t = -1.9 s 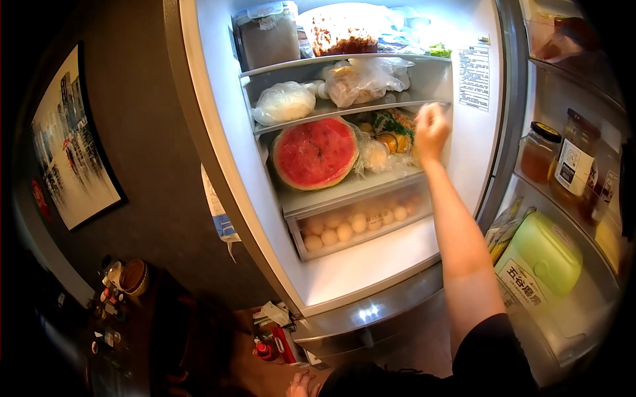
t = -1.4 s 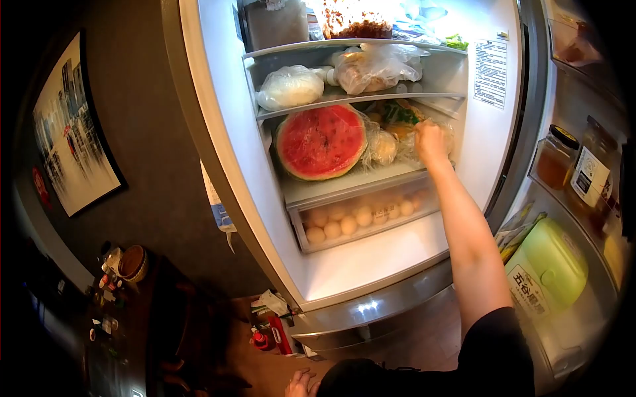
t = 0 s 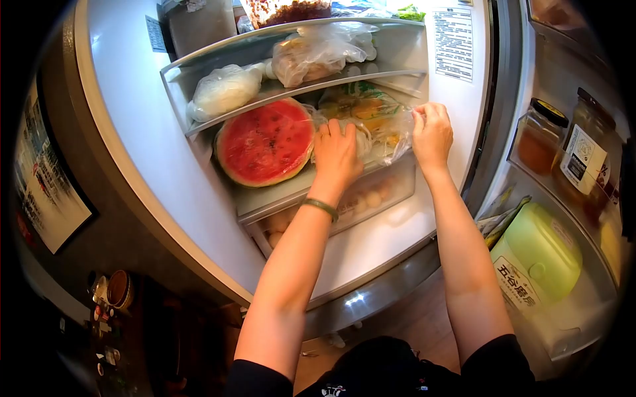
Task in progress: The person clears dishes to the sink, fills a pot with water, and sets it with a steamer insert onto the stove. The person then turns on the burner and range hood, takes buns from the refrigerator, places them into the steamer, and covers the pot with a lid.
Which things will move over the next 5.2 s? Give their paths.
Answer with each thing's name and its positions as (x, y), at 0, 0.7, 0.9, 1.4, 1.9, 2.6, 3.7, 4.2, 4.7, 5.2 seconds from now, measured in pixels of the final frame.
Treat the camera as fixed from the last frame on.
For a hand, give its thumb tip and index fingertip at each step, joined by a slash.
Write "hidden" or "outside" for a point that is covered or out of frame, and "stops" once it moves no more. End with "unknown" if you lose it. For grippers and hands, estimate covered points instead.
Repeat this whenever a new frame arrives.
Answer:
white steamed bun: (355, 142) (288, 188) (288, 220) (316, 255) (317, 258) (322, 262) (329, 254) (328, 273) (331, 260) (339, 262)
small clear plastic bag: (366, 145) (298, 185) (311, 211) (331, 255) (328, 258) (350, 267) (337, 262) (330, 263) (329, 252) (327, 259)
large yellow twisted bun: (384, 126) (384, 126) (384, 126) (365, 125) (352, 124) (340, 148) (386, 275) (362, 302) (348, 304) (379, 290)
large clear bag with green print: (380, 121) (369, 111) (369, 111) (376, 111) (383, 117) (367, 111) (373, 128) stops
left hand: (350, 158)/(349, 131) (292, 224)/(271, 197) (281, 256)/(279, 223) (307, 283)/(299, 245) (306, 285)/(301, 247) (299, 284)/(316, 254) (292, 255)/(313, 241) (299, 251)/(313, 255) (302, 251)/(314, 259) (294, 244)/(304, 243)
right hand: (415, 114)/(419, 113) (349, 147)/(353, 145) (360, 141)/(364, 142) (342, 122)/(359, 114) (339, 128)/(352, 118) (340, 143)/(349, 134) (411, 259)/(374, 243) (388, 295)/(348, 264) (373, 299)/(344, 270) (403, 271)/(357, 264)

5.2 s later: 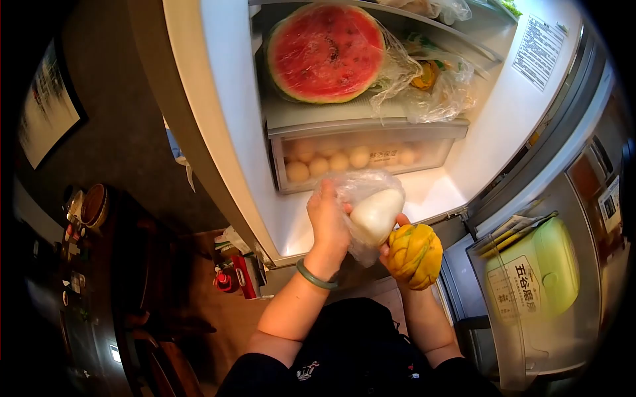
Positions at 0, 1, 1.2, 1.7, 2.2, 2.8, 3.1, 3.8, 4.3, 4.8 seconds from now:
white steamed bun: (377, 213) (380, 185) (346, 181) (310, 214) hidden hidden hidden hidden (314, 214) (323, 209)
small clear plastic bag: (363, 206) (351, 270) (358, 287) (359, 273) hidden hidden hidden hidden (364, 285) (410, 250)
large yellow twisted bun: (414, 256) (391, 251) (368, 240) (364, 201) hidden hidden hidden hidden hidden (386, 206)
pair of small yellow-green buns: (424, 75) (424, 75) (424, 75) (424, 75) (424, 79) (424, 82) (419, 90) (416, 95) (383, 201) (367, 226)
large clear bag with green print: (439, 86) (439, 86) (439, 86) (439, 86) (444, 78) (443, 73) (445, 77) (442, 67) (432, 76) (432, 76)
clear cling film: (348, 58) (348, 58) (348, 58) (348, 58) (348, 58) (348, 58) (348, 58) (377, 73) (310, 101) (288, 106)
left hand: (327, 180)/(338, 182) (353, 210)/(364, 174) (324, 195)/(367, 192) (280, 227)/(338, 191) unknown
right hand: (440, 241)/(390, 220) (408, 244)/(385, 196) (372, 243)/(362, 189) (367, 214)/(389, 180) (418, 75)/(419, 73) (407, 74)/(418, 78) (406, 92)/(410, 83) (408, 86)/(409, 69) (379, 238)/(390, 161) (354, 250)/(357, 229)

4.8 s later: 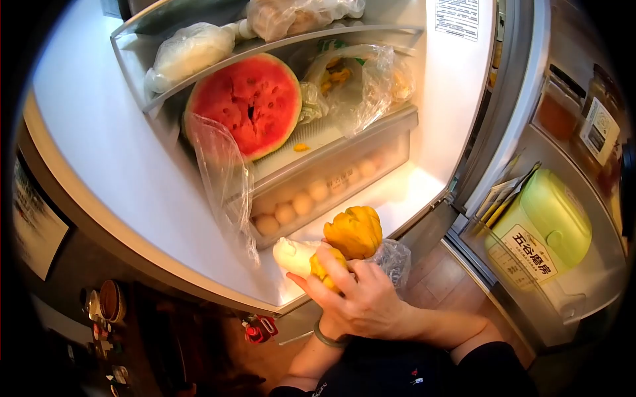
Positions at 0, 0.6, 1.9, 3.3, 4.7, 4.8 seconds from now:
white steamed bun: (295, 256) (294, 257) (281, 246) (288, 250) (374, 285) (404, 311)
small clear plastic bag: (393, 264) (376, 248) (340, 266) (351, 272) (428, 321) (449, 340)
large yellow twisted bun: (354, 231) (337, 221) (314, 214) (328, 218) (433, 266) (456, 292)
pair of small yellow-green buns: (329, 267) (325, 281) (311, 142) (410, 64) (548, 352) hidden
left hand: (291, 278)/(323, 239) (280, 271)/(308, 234) (260, 268)/(292, 224) (269, 268)/(303, 226) (379, 292)/(431, 278) (414, 317)/(455, 305)
right hand: (325, 292)/(318, 274) (326, 303)/(318, 285) (327, 117)/(303, 112) (420, 54)/(393, 50) (576, 337)/(557, 316) unknown

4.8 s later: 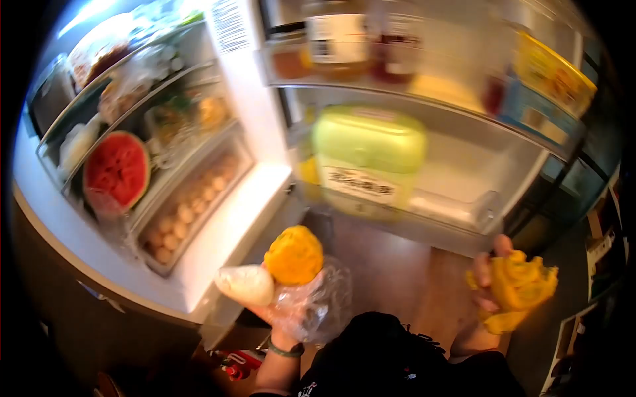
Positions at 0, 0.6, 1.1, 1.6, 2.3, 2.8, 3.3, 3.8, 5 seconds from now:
white steamed bun: (245, 284) hidden hidden hidden hidden hidden hidden (519, 89) hidden
small clear plastic bag: (316, 303) hidden hidden hidden hidden hidden hidden (523, 96) hidden
large yellow twisted bun: (294, 255) hidden hidden hidden hidden hidden hidden (528, 100) hidden
pair of small yellow-green buns: (517, 290) (536, 187) (530, 198) (510, 280) (492, 146) (473, 95) (498, 85) (539, 102) (581, 145)
refrigerator door: (422, 114) (411, 116) (400, 118) (153, 158) (153, 158) hidden hidden hidden hidden
right hand: (541, 268)/(506, 247) (541, 185)/(536, 174) (527, 193)/(523, 181) (521, 264)/(499, 262) (500, 138)/(484, 134) (480, 94)/(468, 90) (504, 87)/(497, 83) (544, 103)/(540, 101) (581, 142)/(584, 146)

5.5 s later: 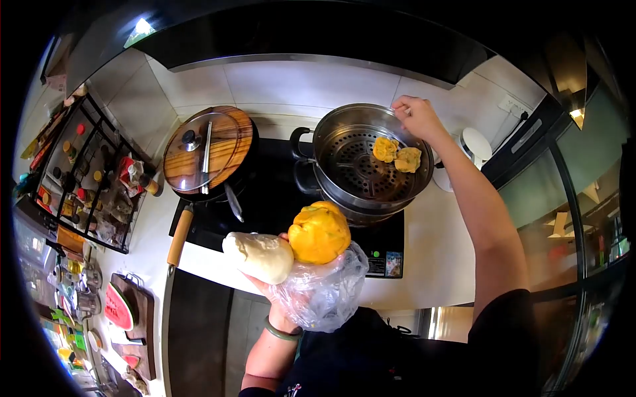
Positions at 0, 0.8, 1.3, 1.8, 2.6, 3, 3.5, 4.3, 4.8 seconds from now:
white steamed bun: hidden (281, 251) (310, 250) (362, 200) (371, 176) stops
small clear plastic bag: hidden (337, 285) (340, 300) (351, 309) (322, 312) (354, 285) (345, 273) (235, 360) (189, 391)
right hand: (397, 115)/(393, 114) (365, 160)/(367, 130) (351, 189)/(345, 157) (373, 209)/(370, 172) (374, 288)/(367, 237) (350, 297)/(344, 258) (347, 257)/(342, 252) (255, 368)/(240, 362) (195, 217)/(197, 199)

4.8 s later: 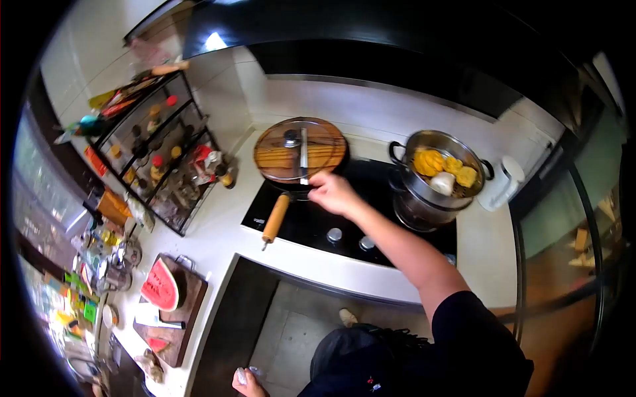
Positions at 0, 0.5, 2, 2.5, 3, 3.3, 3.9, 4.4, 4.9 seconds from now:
small clear plastic bag: (245, 375) (252, 385) (246, 346) (245, 349) (249, 348) (270, 327) (255, 332) (224, 386) outside
glass pot lid with black knob: (296, 146) (295, 145) (443, 163) stops
left hand: (247, 369)/(254, 378) (248, 377)/(259, 379) (243, 339)/(238, 341) (245, 341)/(236, 341) (239, 342)/(244, 340) (241, 322)/(263, 309) (232, 342)/(249, 335) (196, 389)/(210, 385) outside
right hand: (310, 194)/(312, 181) (283, 142)/(288, 128) (447, 149)/(452, 140) (447, 148)/(452, 139) (455, 141)/(466, 136) (308, 289)/(307, 269) (249, 387)/(228, 351) outside/(230, 392) (258, 396)/outside

